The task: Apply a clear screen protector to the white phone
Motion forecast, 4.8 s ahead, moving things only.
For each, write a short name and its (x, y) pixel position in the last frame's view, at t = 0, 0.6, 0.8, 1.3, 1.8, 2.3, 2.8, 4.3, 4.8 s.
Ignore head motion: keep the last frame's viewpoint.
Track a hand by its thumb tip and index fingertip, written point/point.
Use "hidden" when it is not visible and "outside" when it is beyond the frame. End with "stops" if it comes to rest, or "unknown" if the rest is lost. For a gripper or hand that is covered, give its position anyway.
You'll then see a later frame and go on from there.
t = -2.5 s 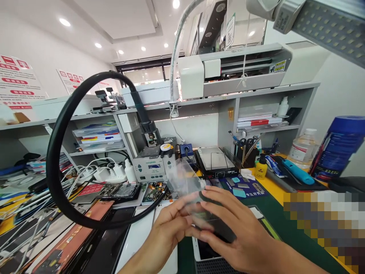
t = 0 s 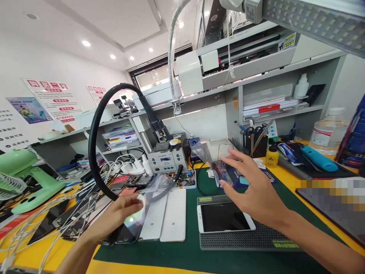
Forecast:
clear screen protector: (212, 164) (213, 164) (213, 172) (219, 206) (217, 206) (219, 208) (221, 212) (218, 214) (220, 215)
clear plastic backing film: (171, 186) (155, 188) (153, 191) (147, 197) stops
right hand: (225, 178)/(219, 159) (227, 182)/(220, 170) (230, 191)/(216, 175) (245, 220)/(218, 199) (246, 223)/(216, 196) (250, 225)/(229, 185) (249, 230)/(231, 198) (243, 226)/(237, 216) (244, 227)/(237, 216)

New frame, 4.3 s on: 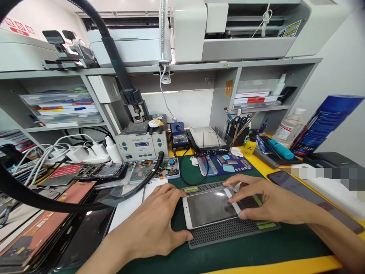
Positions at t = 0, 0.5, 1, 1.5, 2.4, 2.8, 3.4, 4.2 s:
left hand: (189, 235)/(188, 201) (185, 230)/(189, 206) (183, 227)/(189, 206) (178, 221)/(189, 205) (186, 227)/(189, 208) (187, 228)/(188, 209) (188, 227)/(190, 210) (190, 226)/(191, 209)
right hand: (239, 218)/(229, 206) (240, 217)/(228, 206) (242, 222)/(224, 197) (242, 223)/(222, 191) stops

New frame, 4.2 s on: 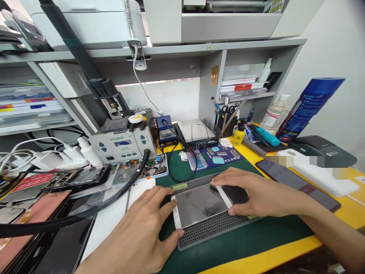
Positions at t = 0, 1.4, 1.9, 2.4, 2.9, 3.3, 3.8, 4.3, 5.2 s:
left hand: (178, 227)/(180, 208) (183, 215)/(182, 200) (188, 215)/(187, 199) (186, 208)/(187, 194) (159, 199)/(175, 196) (162, 204)/(178, 201) (164, 209)/(179, 209) (164, 208)/(175, 214) (164, 243)/(186, 231)
right hand: (229, 215)/(211, 185) (229, 215)/(211, 184) (230, 215)/(211, 185) (230, 216)/(211, 184) (229, 216)/(210, 185) (230, 217)/(211, 184) (237, 209)/(213, 180) (233, 169)/(225, 167) (230, 169)/(222, 169)

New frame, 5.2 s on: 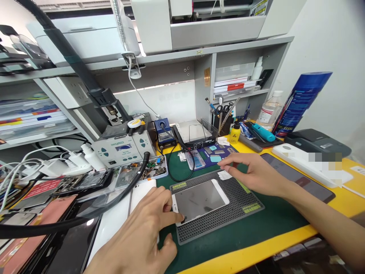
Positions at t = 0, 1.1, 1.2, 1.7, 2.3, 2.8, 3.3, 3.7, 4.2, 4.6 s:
left hand: (164, 238)/(185, 226) (173, 242)/(195, 223) (175, 241)/(196, 222) (178, 240)/(198, 216) (177, 234)/(197, 210) (174, 231)/(193, 208) (169, 227)/(188, 207) (167, 225)/(186, 207) (164, 222)/(182, 205) (164, 220)/(181, 202)
right hand: (225, 166)/(218, 167) (223, 172)/(214, 171) (222, 172)/(215, 172) (221, 175)/(213, 172) (221, 175)/(212, 171) (222, 175)/(214, 173) stops

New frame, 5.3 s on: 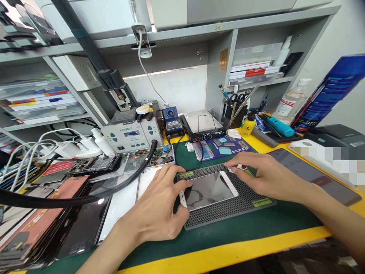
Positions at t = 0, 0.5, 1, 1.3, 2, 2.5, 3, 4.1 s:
left hand: (178, 207)/(193, 187) (182, 207)/(196, 186) (184, 210)/(199, 186) (185, 212)/(201, 188) (187, 219)/(206, 192) (186, 227)/(212, 204) (178, 227)/(208, 209) (173, 223)/(199, 215)

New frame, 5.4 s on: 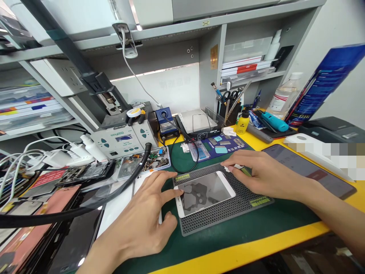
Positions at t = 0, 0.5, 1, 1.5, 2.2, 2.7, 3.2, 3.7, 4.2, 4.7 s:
left hand: (165, 214)/(185, 195) (165, 211)/(184, 192) (165, 211)/(183, 189) (173, 214)/(190, 190) (167, 195)/(182, 185) (158, 190)/(173, 188) (160, 190)/(175, 190) (166, 189)/(179, 189) (166, 188)/(178, 185) (164, 188)/(176, 188)
right hand: (232, 169)/(220, 167) (232, 168)/(222, 168) (232, 169)/(222, 169) (232, 169)/(222, 170) (229, 167)/(221, 167) (215, 163)/(221, 168) (203, 177)/(200, 167) (203, 182)/(202, 171) (206, 184)/(200, 170) (207, 180)/(201, 168)

